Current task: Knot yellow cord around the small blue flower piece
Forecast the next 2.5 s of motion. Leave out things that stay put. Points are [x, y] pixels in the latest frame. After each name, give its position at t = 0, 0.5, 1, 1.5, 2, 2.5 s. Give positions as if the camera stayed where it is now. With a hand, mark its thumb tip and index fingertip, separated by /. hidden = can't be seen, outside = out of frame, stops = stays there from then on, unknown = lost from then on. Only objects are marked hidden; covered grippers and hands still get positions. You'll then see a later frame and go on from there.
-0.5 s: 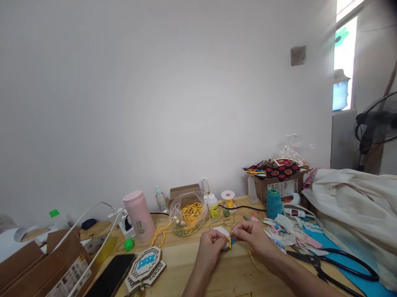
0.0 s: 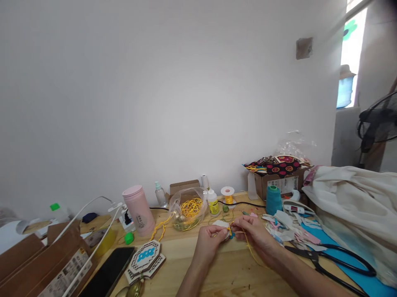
right hand: [235, 219]/[235, 226] [236, 219]/[237, 222] [234, 219]/[231, 223] [232, 227]/[230, 233] stops

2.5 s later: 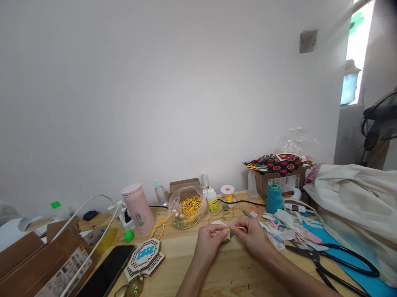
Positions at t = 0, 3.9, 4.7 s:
white fabric ornament with blue flower: [223, 229] [219, 236] [218, 227]
yellow cord: [230, 231] [232, 240] [228, 236]
left hand: [229, 230]/[230, 230] [203, 269]/[210, 253] [224, 235]/[228, 236]
right hand: [231, 225]/[229, 233] [234, 235]/[230, 241] [233, 231]/[229, 236]

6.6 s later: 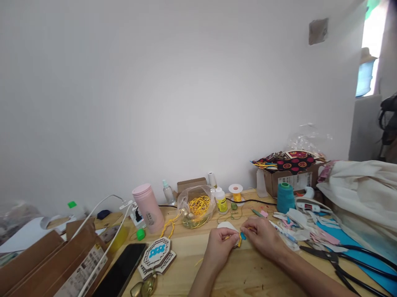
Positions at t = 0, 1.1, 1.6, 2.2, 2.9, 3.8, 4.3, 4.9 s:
yellow cord: [239, 240] [236, 233] [241, 242] [239, 237] [237, 235] [242, 241] [239, 237] [239, 238]
left hand: [239, 235]/[241, 236] [238, 234]/[239, 234] [239, 230]/[241, 236] [237, 232]/[237, 232] [238, 233]/[233, 227] [237, 236]/[235, 231] [238, 236]/[235, 232] [239, 239]/[238, 239]
right hand: [244, 226]/[244, 235] [237, 236]/[231, 228] [241, 234]/[235, 232] [240, 233]/[236, 233] [240, 232]/[238, 237] [250, 215]/[259, 232] [241, 237]/[241, 245] [242, 236]/[240, 243]

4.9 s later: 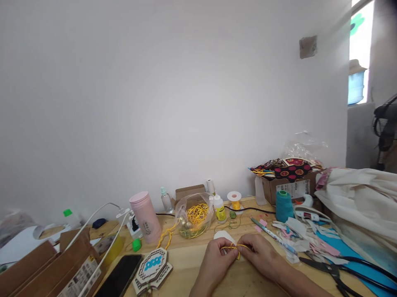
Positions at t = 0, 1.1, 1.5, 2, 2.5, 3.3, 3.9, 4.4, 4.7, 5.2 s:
right hand: [241, 247]/[239, 255] [240, 227]/[237, 238] [243, 224]/[243, 233] [239, 248]/[238, 252] [241, 245]/[241, 251] [243, 242]/[243, 246] [239, 243]/[242, 246] [242, 251]/[232, 242] [240, 243]/[238, 248] [242, 245]/[239, 251]

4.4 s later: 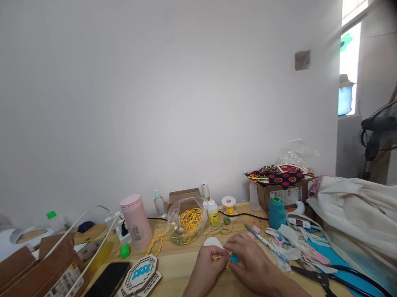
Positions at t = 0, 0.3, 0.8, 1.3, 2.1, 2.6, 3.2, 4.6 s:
right hand: [234, 259]/[225, 250] [233, 251]/[231, 256] [235, 253]/[232, 259] [236, 249]/[234, 256] [236, 249]/[234, 257] [235, 251]/[233, 259] [235, 249]/[233, 255] [236, 249]/[235, 255]

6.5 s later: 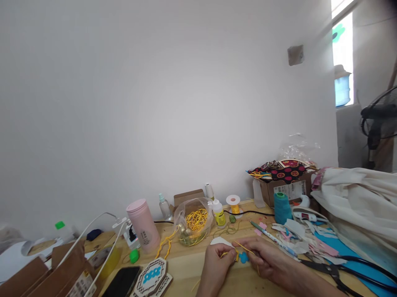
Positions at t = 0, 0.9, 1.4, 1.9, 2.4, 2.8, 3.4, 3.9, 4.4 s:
white fabric ornament with blue flower: [226, 247] [228, 246] [228, 249] [234, 257] [233, 254] [236, 257] [235, 257] [230, 250] [230, 248]
yellow cord: [238, 250] [239, 251] [237, 252] [236, 252] [238, 252] [242, 257] [240, 256] [240, 254] [238, 248]
left hand: [235, 250]/[239, 254] [239, 249]/[242, 256] [238, 251]/[241, 253] [238, 251]/[235, 246] [241, 253]/[234, 244] [238, 253]/[232, 246] [240, 254]/[235, 247] [239, 252]/[238, 253] [240, 253]/[238, 250]
right hand: [242, 247]/[235, 246] [243, 252]/[241, 255] [240, 253]/[240, 255] [240, 249]/[241, 262] [241, 248]/[240, 256] [265, 215]/[275, 246] [244, 249]/[243, 256] [245, 247]/[241, 252] [244, 243]/[242, 249]

